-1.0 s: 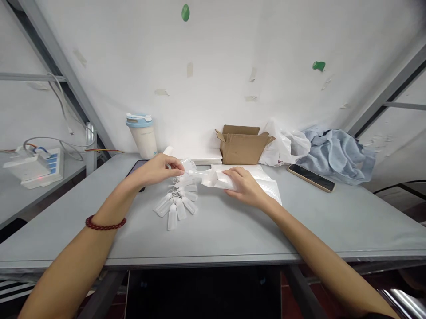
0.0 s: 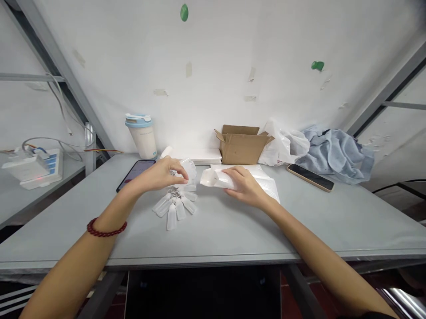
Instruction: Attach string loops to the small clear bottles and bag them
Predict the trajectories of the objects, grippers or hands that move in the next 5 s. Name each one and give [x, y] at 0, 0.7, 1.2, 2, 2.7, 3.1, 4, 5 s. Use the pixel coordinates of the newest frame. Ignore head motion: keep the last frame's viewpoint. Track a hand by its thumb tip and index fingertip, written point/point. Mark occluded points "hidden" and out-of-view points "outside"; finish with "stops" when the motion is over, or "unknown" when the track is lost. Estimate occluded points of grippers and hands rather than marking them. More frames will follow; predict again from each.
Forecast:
white bubble mailer: [243, 183] [243, 184] [242, 185] [242, 186] [248, 191] stops
small clear bottle with loop: [189, 206] [193, 193] [201, 182] hidden hidden hidden hidden hidden
left hand: [189, 181]/[188, 183] [188, 184]/[186, 188] [196, 173]/[194, 177] [207, 181]/[209, 183] [213, 194]/[208, 202] [212, 200]/[215, 206] [212, 206]/[212, 208] [211, 189]/[223, 187]
right hand: [226, 189]/[221, 174] [226, 190]/[220, 174] [224, 192]/[218, 175] [222, 194]/[217, 176] [221, 195]/[215, 183] [218, 198]/[213, 186] [222, 205]/[212, 187] [227, 188]/[218, 182]

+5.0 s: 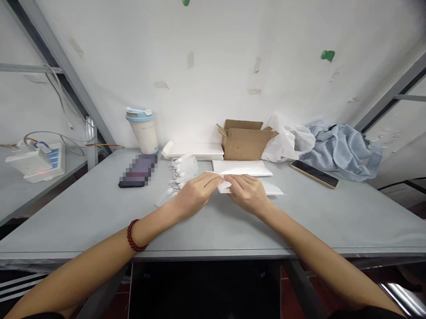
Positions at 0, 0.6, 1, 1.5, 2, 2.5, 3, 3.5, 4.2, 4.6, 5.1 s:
white bubble mailer: [250, 187] [254, 181] [249, 156] [246, 164] stops
white bubble mailer: [194, 148] [194, 148] [194, 148] [194, 148] [194, 148] [194, 148] [194, 146] [198, 170] [204, 163] [215, 174] [227, 186]
left hand: [213, 185]/[226, 182] [217, 186]/[211, 193] [224, 165]/[221, 170] [218, 166]/[216, 171] [200, 153]/[204, 154] [197, 150]/[201, 150] [199, 154]/[200, 158] [219, 194]/[220, 197] [208, 179]/[210, 179] [193, 174]/[194, 175] [204, 182]/[206, 185]
right hand: [229, 184]/[221, 178] [227, 181]/[226, 178] [229, 179]/[230, 167] [244, 168]/[235, 168] [236, 176]/[236, 167] [237, 174]/[236, 166] [227, 175]/[232, 155] [221, 196]/[220, 164] [229, 193]/[224, 162] [230, 195]/[223, 165] [222, 203]/[214, 172]

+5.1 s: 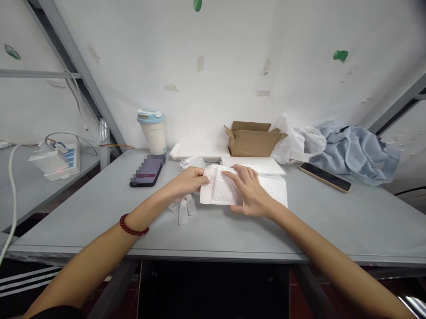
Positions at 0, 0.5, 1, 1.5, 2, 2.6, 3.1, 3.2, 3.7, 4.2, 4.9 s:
white bubble mailer: [244, 188] [248, 193] [243, 189] [251, 190] [252, 192] [253, 193] [252, 193] [253, 191] [253, 195] [252, 192] [252, 192]
pair of small clear bottles with loops: [187, 209] [187, 209] [187, 209] [187, 209] [201, 193] [214, 187] hidden hidden hidden hidden hidden
small clear bottle with loop: hidden hidden hidden [201, 197] [201, 197] [201, 197] [201, 197] [201, 199] [209, 197] [210, 184] hidden
left hand: [213, 184]/[215, 186] [215, 189]/[206, 192] [211, 182]/[202, 192] [189, 199]/[192, 199] [193, 181]/[190, 183] [214, 189]/[216, 190] [188, 196]/[191, 194] [189, 198]/[193, 198] [191, 192]/[193, 194] [193, 186]/[194, 188] [200, 185]/[201, 185]
right hand: [230, 204]/[222, 174] [227, 205]/[218, 182] [230, 197]/[221, 183] [233, 197]/[226, 181] [232, 200]/[224, 183] stops

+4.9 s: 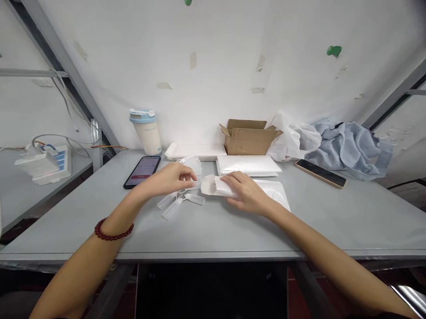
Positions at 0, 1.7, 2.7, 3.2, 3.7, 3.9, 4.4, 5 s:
white bubble mailer: [248, 191] [254, 194] [254, 197] [252, 191] [254, 191] [255, 191] [254, 193] [250, 159]
right hand: [228, 197]/[220, 182] [229, 201]/[218, 187] [228, 202]/[217, 188] [229, 187]/[222, 176] [232, 186]/[225, 181] [232, 187]/[227, 187] [229, 193]/[230, 201] [231, 181]/[227, 170]

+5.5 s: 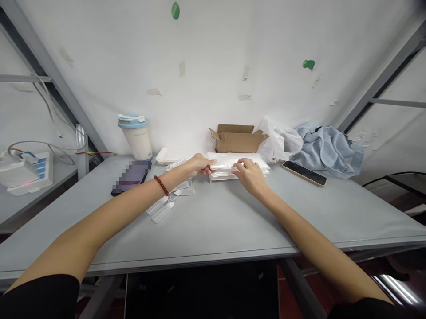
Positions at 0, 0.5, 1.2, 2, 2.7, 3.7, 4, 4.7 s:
white bubble mailer: [184, 154] [184, 154] [185, 154] [167, 141] [201, 187] [219, 191] [226, 198] [227, 193]
left hand: [221, 163]/[212, 167] [200, 158]/[200, 162] [190, 158]/[193, 157] [173, 142]/[176, 143] [213, 202]/[210, 205] [200, 185]/[200, 185] [203, 196]/[203, 198] [184, 191]/[178, 197]
right hand: [235, 169]/[234, 168] [248, 169]/[239, 169] [248, 170]/[237, 168] [238, 168]/[234, 159] [215, 209]/[212, 172] [220, 208]/[209, 180] [216, 214]/[204, 185] [220, 196]/[209, 183]

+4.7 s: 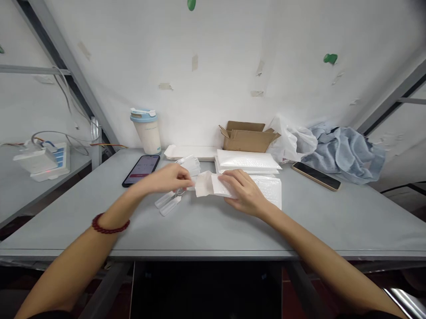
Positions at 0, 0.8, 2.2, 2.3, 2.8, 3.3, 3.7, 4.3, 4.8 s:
small clear bottle with loop: [170, 206] [173, 209] [209, 185] [209, 185] hidden hidden hidden hidden hidden
small clear bottle with loop: [164, 199] hidden hidden hidden [159, 201] [161, 195] [196, 182] hidden hidden
left hand: [193, 186]/[186, 191] [182, 204]/[176, 205] [202, 185]/[206, 187] [199, 183]/[202, 186] [170, 200]/[166, 199] [172, 187]/[179, 186] [200, 184]/[200, 183] [209, 193]/[218, 196] [188, 202]/[183, 199]

